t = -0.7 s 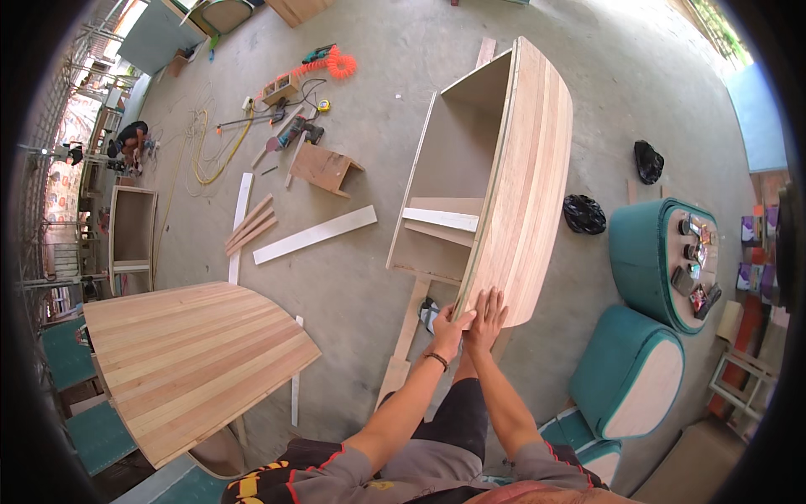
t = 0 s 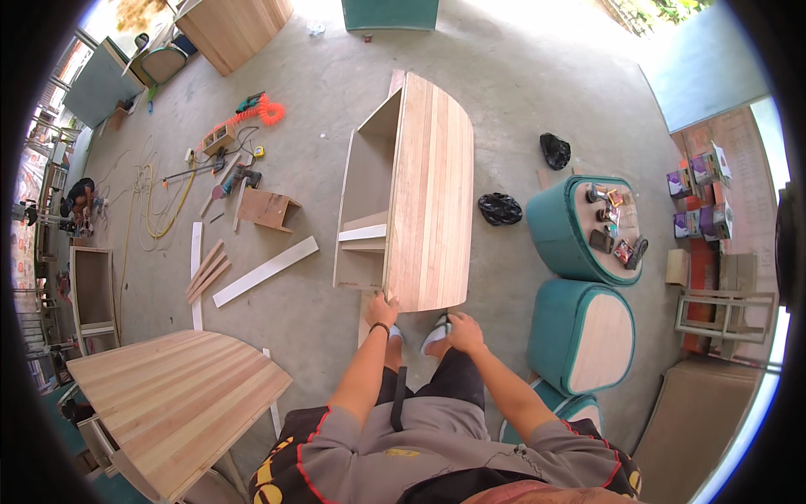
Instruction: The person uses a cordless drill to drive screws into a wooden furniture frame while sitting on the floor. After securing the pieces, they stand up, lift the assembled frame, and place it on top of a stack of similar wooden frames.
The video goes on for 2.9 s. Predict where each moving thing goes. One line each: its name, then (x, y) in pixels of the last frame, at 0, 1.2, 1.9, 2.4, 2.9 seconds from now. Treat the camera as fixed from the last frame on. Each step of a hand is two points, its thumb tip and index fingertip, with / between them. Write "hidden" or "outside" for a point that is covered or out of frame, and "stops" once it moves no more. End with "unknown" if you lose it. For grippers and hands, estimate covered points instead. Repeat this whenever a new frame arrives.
curved wooden cabinet frame with white inner brace: (413, 195) (399, 203) stops
left hand: (397, 300)/(383, 297) (459, 296)/(447, 302) (471, 147)/(459, 155) (486, 88)/(480, 95) (440, 66)/(442, 76)
right hand: (451, 335)/(450, 317) (550, 219)/(544, 213) (557, 135)/(553, 138) (542, 57)/(540, 61) (474, 33)/(474, 36)

